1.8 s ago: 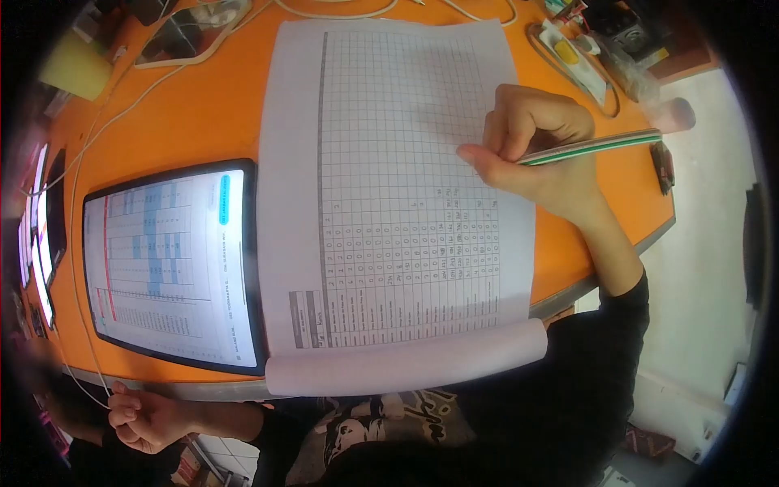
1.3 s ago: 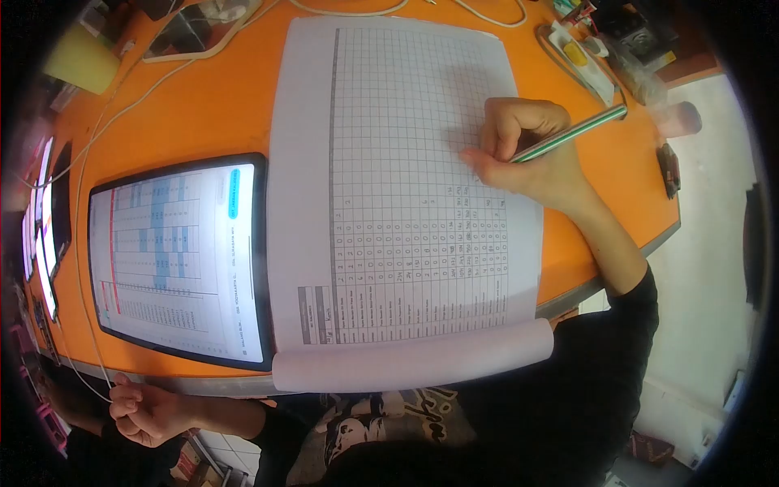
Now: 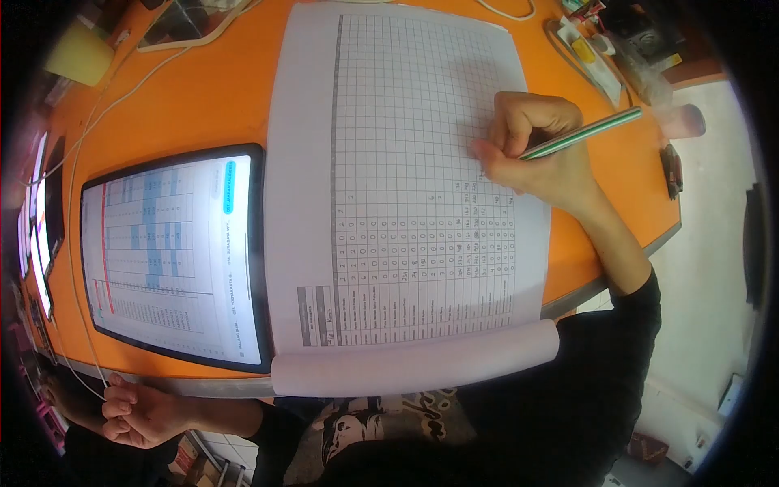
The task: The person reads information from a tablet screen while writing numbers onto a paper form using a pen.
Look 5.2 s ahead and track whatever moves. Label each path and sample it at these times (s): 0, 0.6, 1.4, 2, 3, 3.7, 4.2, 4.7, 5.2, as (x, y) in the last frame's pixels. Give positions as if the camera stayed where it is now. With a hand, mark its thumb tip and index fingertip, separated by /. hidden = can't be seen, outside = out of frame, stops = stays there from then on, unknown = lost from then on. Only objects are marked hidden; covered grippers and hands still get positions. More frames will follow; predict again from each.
green striped pen: (572, 138) (573, 142) (569, 159) (567, 132) (569, 139) (559, 126) (560, 131) (558, 124) (558, 124)
left hand: (118, 405)/(123, 415) (109, 396)/(105, 392) (172, 320)/(75, 299) (175, 318)/(115, 297) (179, 320)/(127, 298) (179, 321)/(111, 295) (172, 315)/(126, 297) stops
right hand: (480, 150)/(532, 156) (481, 144)/(533, 156) (463, 162)/(513, 158) (470, 156)/(523, 158) (473, 148)/(526, 154) (459, 134)/(505, 132) (457, 152)/(517, 154) (461, 154)/(519, 153) (463, 151)/(519, 147)

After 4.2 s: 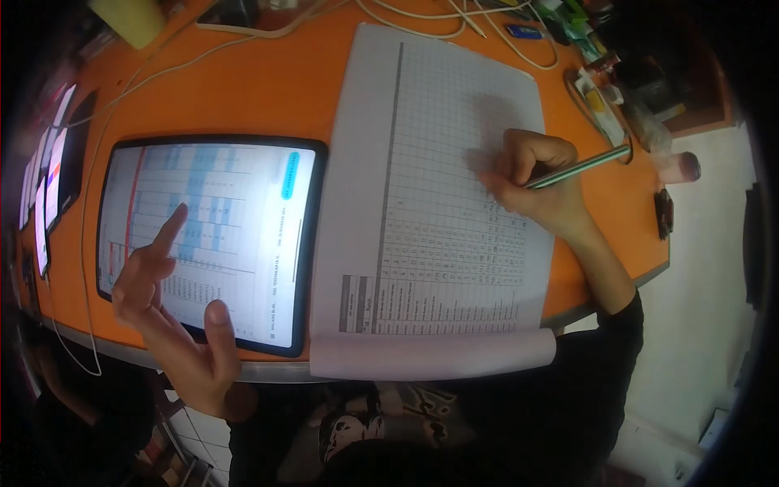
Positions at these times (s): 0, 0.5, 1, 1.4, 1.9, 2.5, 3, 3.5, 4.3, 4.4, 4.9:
green striped pen: (570, 172) (569, 167) (568, 167) (568, 165) (570, 163) (561, 181) (567, 169) (564, 170) (568, 172) (566, 168) (555, 149)
left hand: (215, 286)/(170, 258) (216, 287)/(173, 258) (216, 287)/(172, 258) (218, 289)/(175, 261) (215, 289)/(169, 261) (209, 282)/(171, 266) (215, 279)/(176, 261) (218, 281)/(179, 259) (210, 278)/(171, 262) (206, 275)/(164, 255) (178, 274)/(137, 255)
right hand: (487, 180)/(534, 187) (489, 182)/(536, 186) (490, 180)/(536, 181) (491, 181)/(537, 183) (494, 163)/(535, 170) (474, 184)/(519, 184) (485, 177)/(530, 184) (482, 179)/(529, 184) (491, 164)/(530, 180) (489, 166)/(528, 179) (469, 149)/(502, 149)

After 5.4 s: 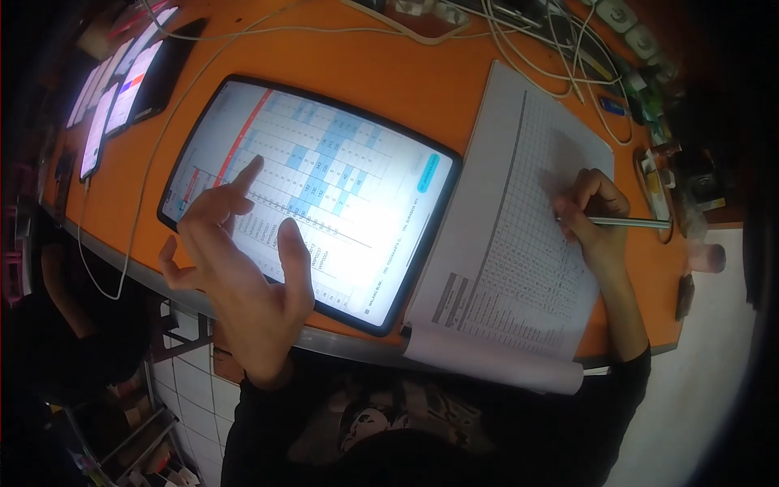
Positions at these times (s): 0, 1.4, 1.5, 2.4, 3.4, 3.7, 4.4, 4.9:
left hand: (285, 222)/(242, 191) (291, 216)/(251, 197) (290, 218)/(253, 198) (292, 223)/(247, 200) (293, 221)/(259, 205) (294, 215)/(257, 196) stops
right hand: (558, 198)/(585, 210) (564, 203)/(596, 225) (562, 204)/(592, 227) (553, 205)/(588, 226) (549, 211)/(585, 225) (548, 213)/(583, 227) (552, 212)/(586, 228) (554, 211)/(587, 225)

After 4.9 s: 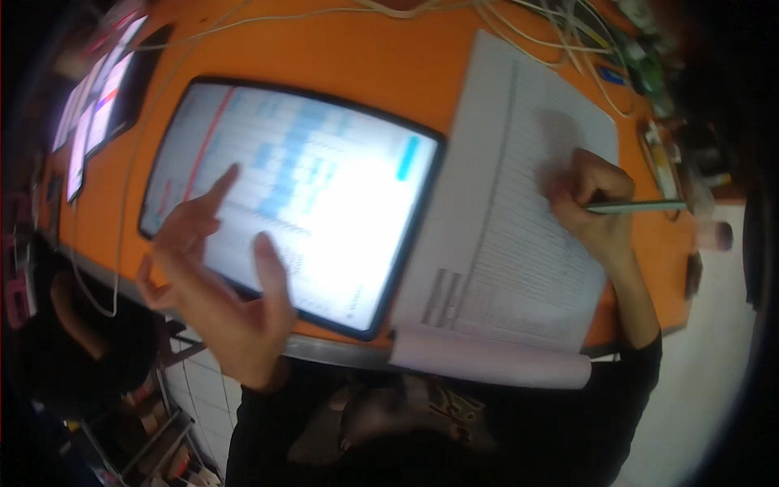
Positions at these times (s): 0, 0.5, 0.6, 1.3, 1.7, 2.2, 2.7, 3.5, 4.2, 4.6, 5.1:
green striped pen: (628, 207) (631, 182) (626, 184) (617, 189) (616, 193) (618, 196) (603, 182) (593, 182) stops
left hand: (258, 230)/(215, 211) (259, 230)/(207, 201) (259, 230)/(210, 204) (261, 229)/(213, 206) (265, 226)/(212, 211) (258, 228)/(222, 227) (254, 229)/(218, 228) (223, 229)/(179, 230) (212, 228)/(177, 231) unknown
right hand: (555, 192)/(592, 206) (555, 169)/(591, 184) (546, 157)/(582, 177) (538, 186)/(581, 201) (543, 180)/(582, 200) (542, 176)/(582, 196) (517, 165)/(555, 176) (503, 172)/(547, 183) (508, 168)/(552, 182) stops

